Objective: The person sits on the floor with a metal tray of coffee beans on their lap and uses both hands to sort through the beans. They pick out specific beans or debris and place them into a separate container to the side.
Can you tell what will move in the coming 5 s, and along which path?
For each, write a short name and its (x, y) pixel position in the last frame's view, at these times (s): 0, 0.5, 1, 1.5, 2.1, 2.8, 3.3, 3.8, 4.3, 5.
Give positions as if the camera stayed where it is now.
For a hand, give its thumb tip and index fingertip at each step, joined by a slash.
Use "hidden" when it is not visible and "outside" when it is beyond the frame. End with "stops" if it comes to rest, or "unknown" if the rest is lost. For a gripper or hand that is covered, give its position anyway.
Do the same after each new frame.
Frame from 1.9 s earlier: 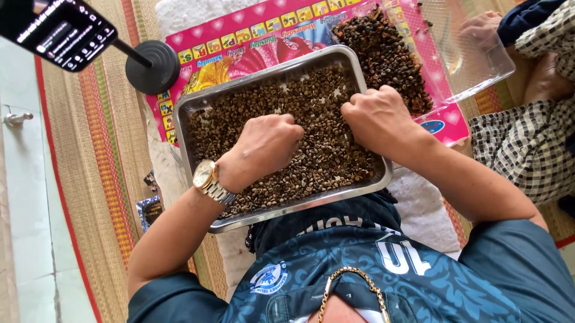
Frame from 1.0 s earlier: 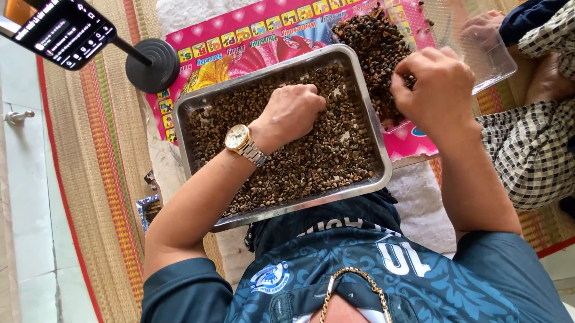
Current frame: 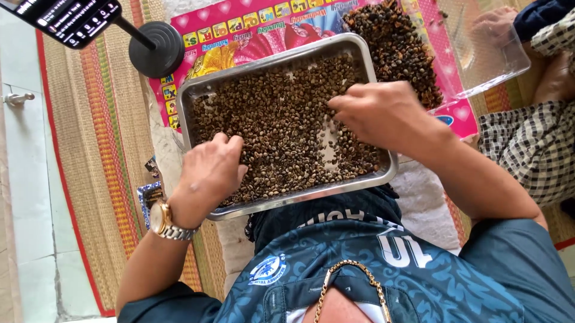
left hand: (241, 166)/(234, 146) (305, 115)/(321, 112) (305, 124)/(314, 125) (308, 115)/(314, 124) (321, 124)/(331, 124) (312, 132)/(319, 136) (312, 118)/(316, 123) (384, 68)/(380, 74) (253, 122)/(263, 128) (235, 149)/(240, 142)
right hand: (340, 109)/(337, 109) (347, 148)/(341, 137) (346, 152)/(341, 148) (346, 154)/(342, 150) (343, 156)/(341, 150) (343, 158)/(339, 152) (342, 156)/(340, 151) (342, 159)/(340, 150) (339, 158)/(336, 151) (337, 157)/(334, 152)

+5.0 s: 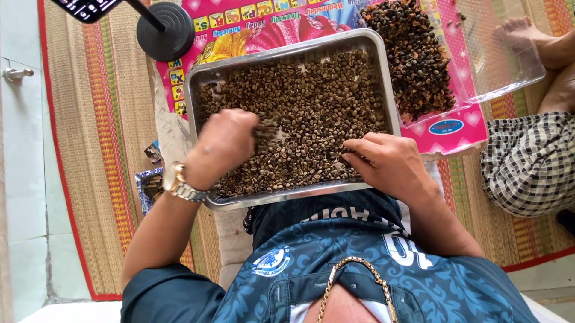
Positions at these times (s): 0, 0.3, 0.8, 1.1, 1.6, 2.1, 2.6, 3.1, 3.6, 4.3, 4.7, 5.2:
left hand: (244, 137)/(249, 131) (280, 120)/(295, 112) (280, 101)/(295, 99) (248, 86)/(261, 89) (233, 101)/(243, 106) (230, 100)/(237, 101) (240, 99)/(247, 100) (248, 103)/(250, 102) (342, 120)/(341, 119) (270, 109)/(250, 75) (282, 164)/(286, 153) (279, 129)/(286, 131)
right hand: (348, 152)/(346, 147) (349, 153)/(347, 147) (350, 153)/(347, 147) (350, 153)/(348, 147) (348, 153)/(345, 146) (349, 153)/(346, 148) (349, 154)/(346, 149) (351, 155)/(344, 145) (337, 94)/(321, 109) (358, 119)/(354, 104) (355, 162)/(354, 148) (350, 161)/(349, 152)

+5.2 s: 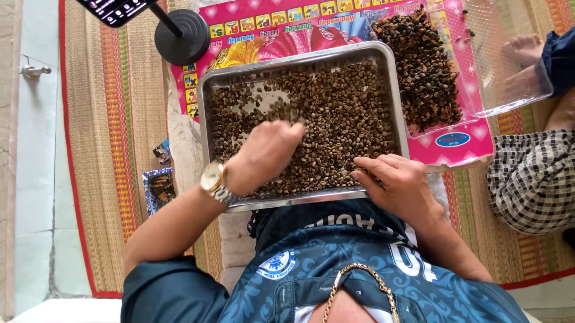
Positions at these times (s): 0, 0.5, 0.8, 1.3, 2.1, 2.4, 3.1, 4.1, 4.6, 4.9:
left hand: (286, 136)/(293, 137) (274, 129)/(284, 133) (257, 126)/(264, 128) (259, 128)/(263, 132) (257, 121)/(258, 131) (317, 164)/(316, 168) (207, 160)/(201, 149) (191, 161)/(193, 156) (187, 169)/(198, 159) (180, 175)/(188, 164)
right hand: (356, 170)/(355, 160) (354, 171)/(355, 162) (352, 171)/(354, 163) (353, 171)/(353, 162) (354, 171)/(355, 162) (379, 149)/(344, 156) (420, 72)/(415, 62) (307, 143)/(305, 142) (347, 89)/(339, 92) (372, 68)/(337, 82)

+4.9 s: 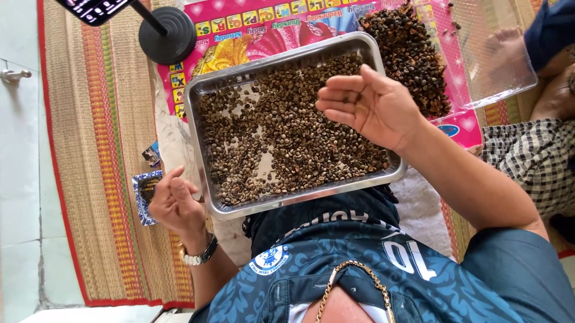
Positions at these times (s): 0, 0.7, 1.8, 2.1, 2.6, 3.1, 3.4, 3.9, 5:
left hand: (174, 177)/(182, 167) (269, 183)/(274, 178) (295, 209)/(287, 183) (299, 209)/(289, 184) (300, 209)/(287, 184) (296, 209)/(289, 180) (297, 208)/(289, 184) (297, 208)/(290, 184) (289, 196)/(286, 186)
right hand: (364, 63)/(330, 78) (428, 71)/(402, 50) (337, 126)/(332, 126) (357, 112)/(350, 108) (407, 70)/(403, 82) (319, 132)/(315, 132) (298, 131)/(299, 133) (293, 147)/(288, 149) (308, 159)/(306, 164)

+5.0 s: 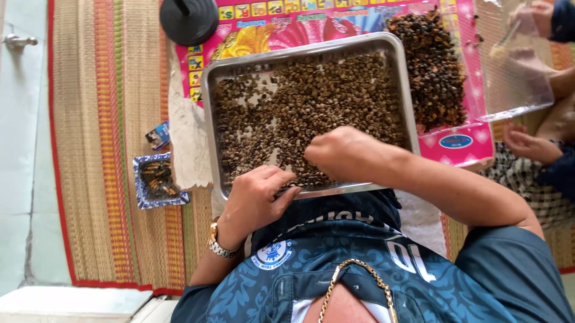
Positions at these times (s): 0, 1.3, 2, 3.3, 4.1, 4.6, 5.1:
left hand: (298, 189)/(295, 179) (284, 165)/(289, 155) (290, 156)/(294, 158) (290, 110)/(294, 118) (303, 103)/(305, 103) (329, 101)/(333, 101) (303, 95)/(305, 74)
right hand: (318, 154)/(316, 158) (344, 131)/(334, 129) (358, 144)/(348, 148) (352, 89)/(344, 81) (354, 97)/(350, 98) (336, 84)/(337, 99) (453, 30)/(457, 57)

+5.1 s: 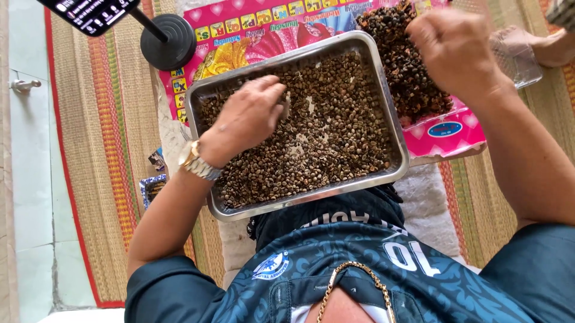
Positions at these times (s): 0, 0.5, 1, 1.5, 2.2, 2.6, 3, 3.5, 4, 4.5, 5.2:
left hand: (282, 106)/(282, 85) (336, 159)/(326, 123) (282, 164)/(284, 170) (281, 191)/(287, 183) (263, 147)/(265, 143) (275, 154)/(280, 151) (266, 136)/(268, 138) (295, 165)/(294, 166) (288, 167)/(288, 169) (270, 141)/(278, 132) (303, 167)/(300, 168)
right hand: (421, 22)/(430, 48) (363, 88)/(367, 77) (338, 118)/(338, 112) (325, 176)/(320, 166) (329, 121)/(328, 119) (322, 150)/(320, 145) (321, 127)/(315, 126) (326, 156)/(320, 156) (320, 145)/(318, 147) (333, 152)/(329, 156) (333, 149)/(331, 148)

